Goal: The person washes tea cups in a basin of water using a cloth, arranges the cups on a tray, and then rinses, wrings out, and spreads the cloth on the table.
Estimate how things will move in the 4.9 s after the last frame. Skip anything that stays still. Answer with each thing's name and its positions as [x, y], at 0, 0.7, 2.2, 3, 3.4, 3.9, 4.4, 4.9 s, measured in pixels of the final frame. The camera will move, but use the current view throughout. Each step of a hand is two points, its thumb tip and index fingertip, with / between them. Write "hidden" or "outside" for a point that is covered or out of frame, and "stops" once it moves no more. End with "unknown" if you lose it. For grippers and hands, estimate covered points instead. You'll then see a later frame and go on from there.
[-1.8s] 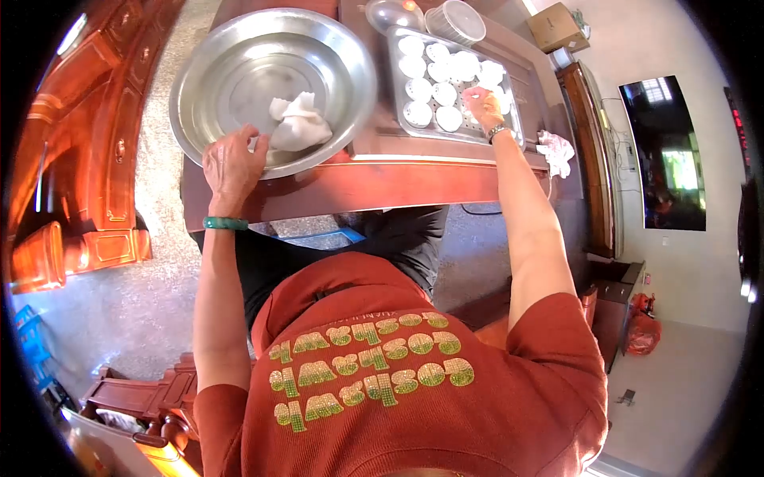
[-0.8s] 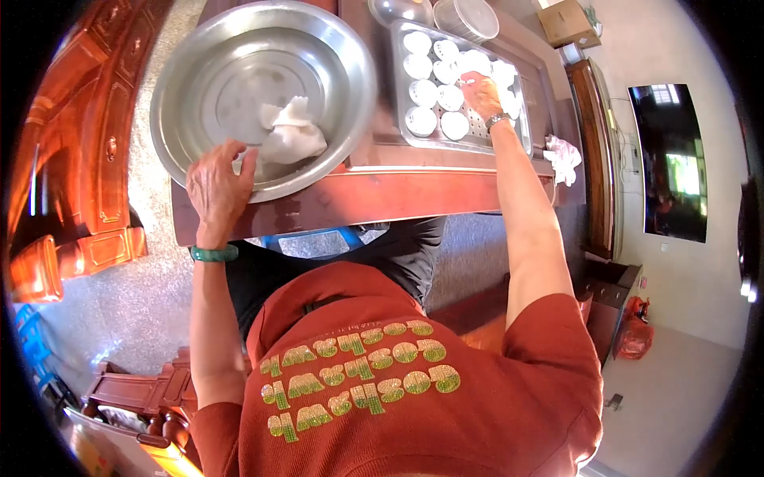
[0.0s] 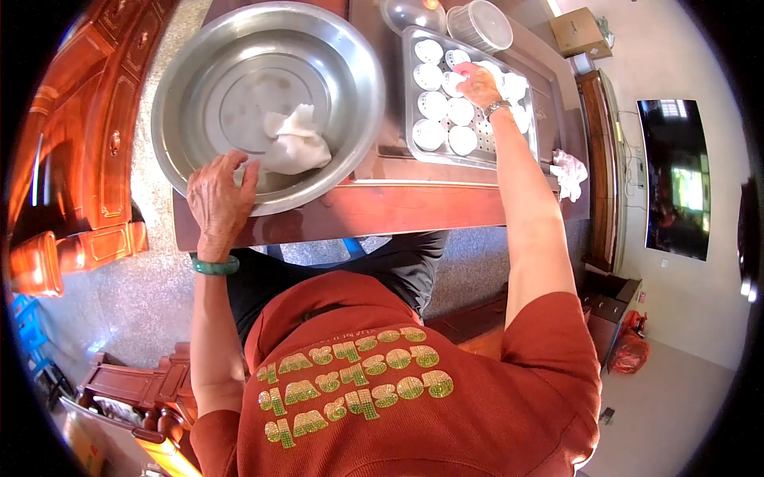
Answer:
right hand: [456, 83]/[455, 72] [456, 88]/[462, 76] [458, 105]/[472, 101] [454, 64]/[460, 55] [467, 76]/[472, 74] [460, 135]/[482, 145] [464, 144]/[471, 126] [461, 138]/[473, 125]

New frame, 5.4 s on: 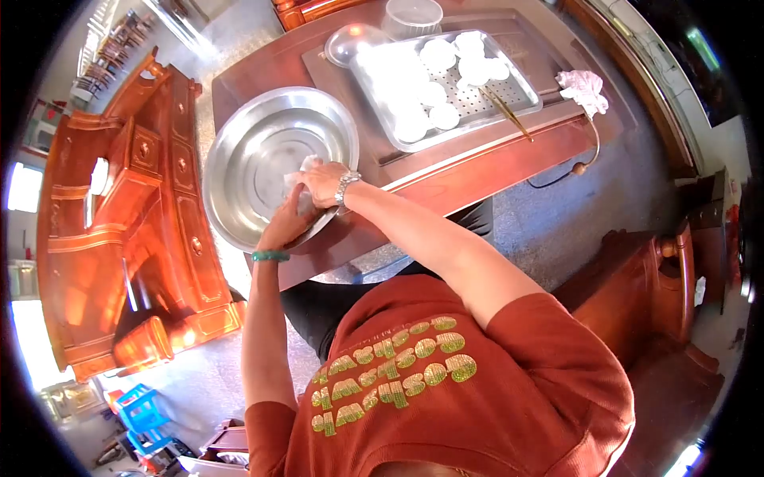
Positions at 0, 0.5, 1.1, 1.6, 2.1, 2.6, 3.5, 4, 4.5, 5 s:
white cloth: [303, 176] [266, 177] [290, 188] [290, 183] [272, 187] [294, 184] [259, 167] [256, 171] [294, 164] [271, 179]
left hand: [313, 209]/[301, 183] [277, 163]/[288, 154] [269, 178]/[286, 171] [267, 182]/[279, 172] [266, 186]/[279, 173] [261, 185]/[275, 183] [259, 175]/[259, 165] [240, 188]/[278, 188] [258, 185]/[266, 177] [256, 199]/[262, 177]
right hand: [311, 193]/[302, 184] [263, 176]/[274, 163] [281, 176]/[291, 173] [291, 162]/[305, 160] [258, 188]/[263, 181] [313, 167]/[318, 165] [239, 165]/[248, 167] [229, 171]/[232, 173] [295, 142]/[292, 151] [243, 176]/[242, 167]

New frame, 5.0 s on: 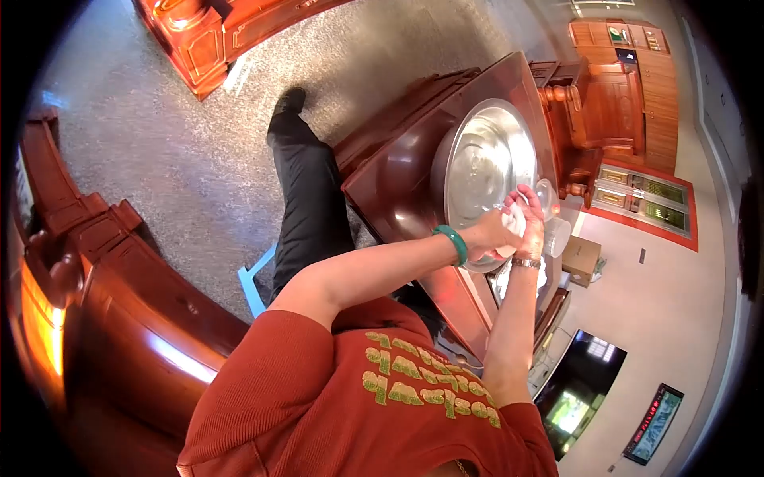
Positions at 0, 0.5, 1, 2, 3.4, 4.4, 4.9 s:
white cloth: [513, 225] [524, 195] [522, 223] [513, 228] [546, 247] [532, 231] [523, 227]
left hand: [524, 244]/[522, 225] [526, 217]/[515, 219] [506, 249]/[500, 252] [512, 248]/[501, 240] [545, 254]/[535, 265] [528, 246]/[515, 238] [523, 252]/[510, 252]
right hand: [520, 197]/[521, 186] [545, 176]/[534, 166] [529, 186]/[520, 182] [532, 196]/[524, 196] [570, 234]/[561, 210] [556, 218]/[544, 204] [537, 208]/[523, 217]

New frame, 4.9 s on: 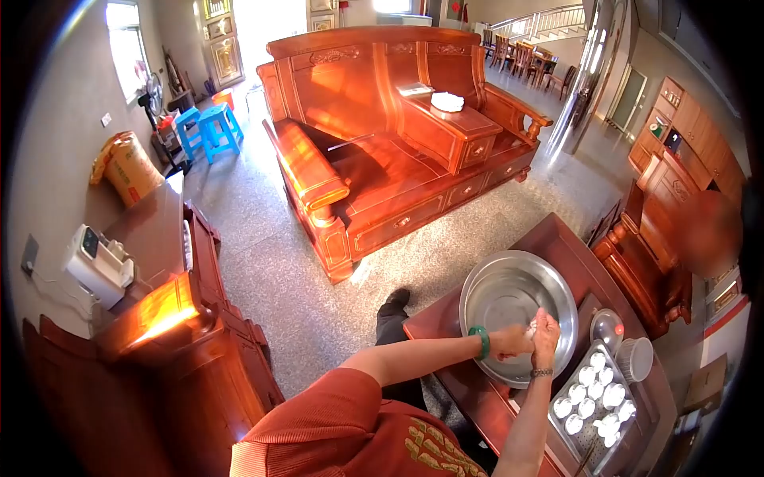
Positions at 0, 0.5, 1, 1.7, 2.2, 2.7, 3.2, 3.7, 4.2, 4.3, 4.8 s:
white cloth: [532, 329] [533, 329] [531, 331] [539, 324] [539, 325] [538, 326] [537, 327] [534, 333] [535, 344] [534, 343] [530, 335]
left hand: [536, 349]/[527, 354] [536, 341]/[525, 333] [539, 335]/[529, 348] [535, 333]/[529, 337] [537, 340]/[538, 344] [528, 328]/[513, 320] [537, 316]/[535, 334] [541, 328]/[537, 341] [526, 347]/[523, 342] [525, 346]/[526, 337] [541, 337]/[529, 343]
right hand: [541, 309]/[534, 323] [546, 313]/[537, 313] [540, 319]/[533, 320] [558, 320]/[551, 308] [530, 340]/[536, 323] [538, 340]/[546, 322] [541, 335]/[550, 317] [536, 349]/[549, 312] [530, 348]/[535, 341] [523, 348]/[527, 345] [534, 340]/[543, 309]

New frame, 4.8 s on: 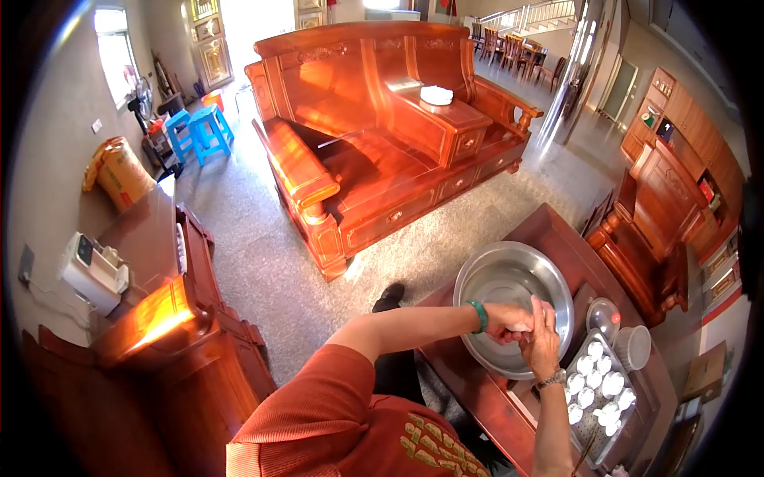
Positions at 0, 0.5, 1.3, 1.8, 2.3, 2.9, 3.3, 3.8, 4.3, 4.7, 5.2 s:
white cloth: [525, 326] [535, 322] [532, 309] [530, 316] [552, 314] [538, 355] [532, 349] [554, 338] [578, 366] [578, 400] [571, 397]
left hand: [537, 328]/[525, 334] [527, 335]/[522, 329] [527, 303]/[536, 297] [541, 307]/[534, 306] [548, 300]/[552, 298] [540, 318]/[546, 321] [534, 317]/[539, 320] [554, 310]/[556, 308] [591, 341]/[594, 341] [593, 374]/[601, 369] [595, 365]/[602, 364]
right hand: [530, 330]/[538, 299] [539, 325]/[546, 323] [526, 312]/[527, 322] [554, 308]/[546, 304] [569, 319]/[568, 313] [603, 437]/[599, 414] outside [568, 408]/[584, 377] [569, 402]/[579, 393] [606, 417]/[612, 413] [603, 423]/[603, 419]

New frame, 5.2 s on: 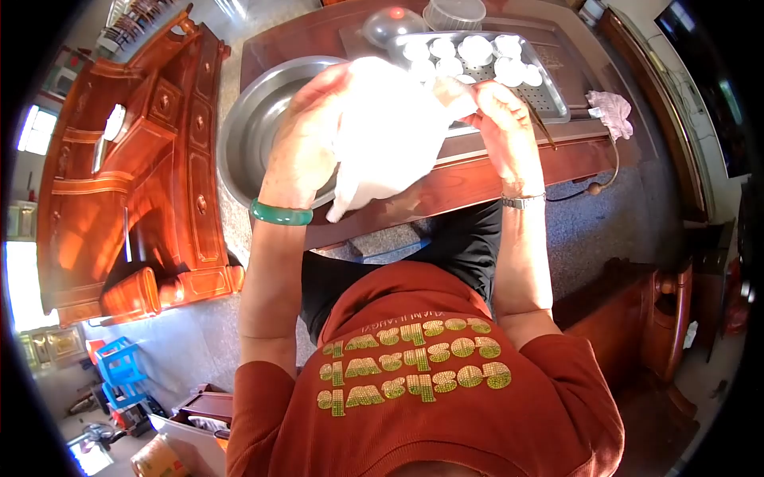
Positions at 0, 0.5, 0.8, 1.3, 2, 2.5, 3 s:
white cloth: [388, 131] [400, 173] [400, 155] [408, 121] [606, 192] [600, 182] [582, 152]
left hand: [343, 83]/[358, 67] [390, 117]/[409, 106] [346, 138]/[361, 126] [358, 85]/[366, 84] [598, 207]/[596, 205] [591, 166]/[593, 166] [570, 126]/[574, 129]
right hand: [486, 96]/[478, 92] [427, 141]/[410, 115] [484, 131]/[481, 123] [518, 103]/[512, 94] [642, 200]/[647, 196] [632, 174]/[632, 171] [600, 127]/[600, 124]

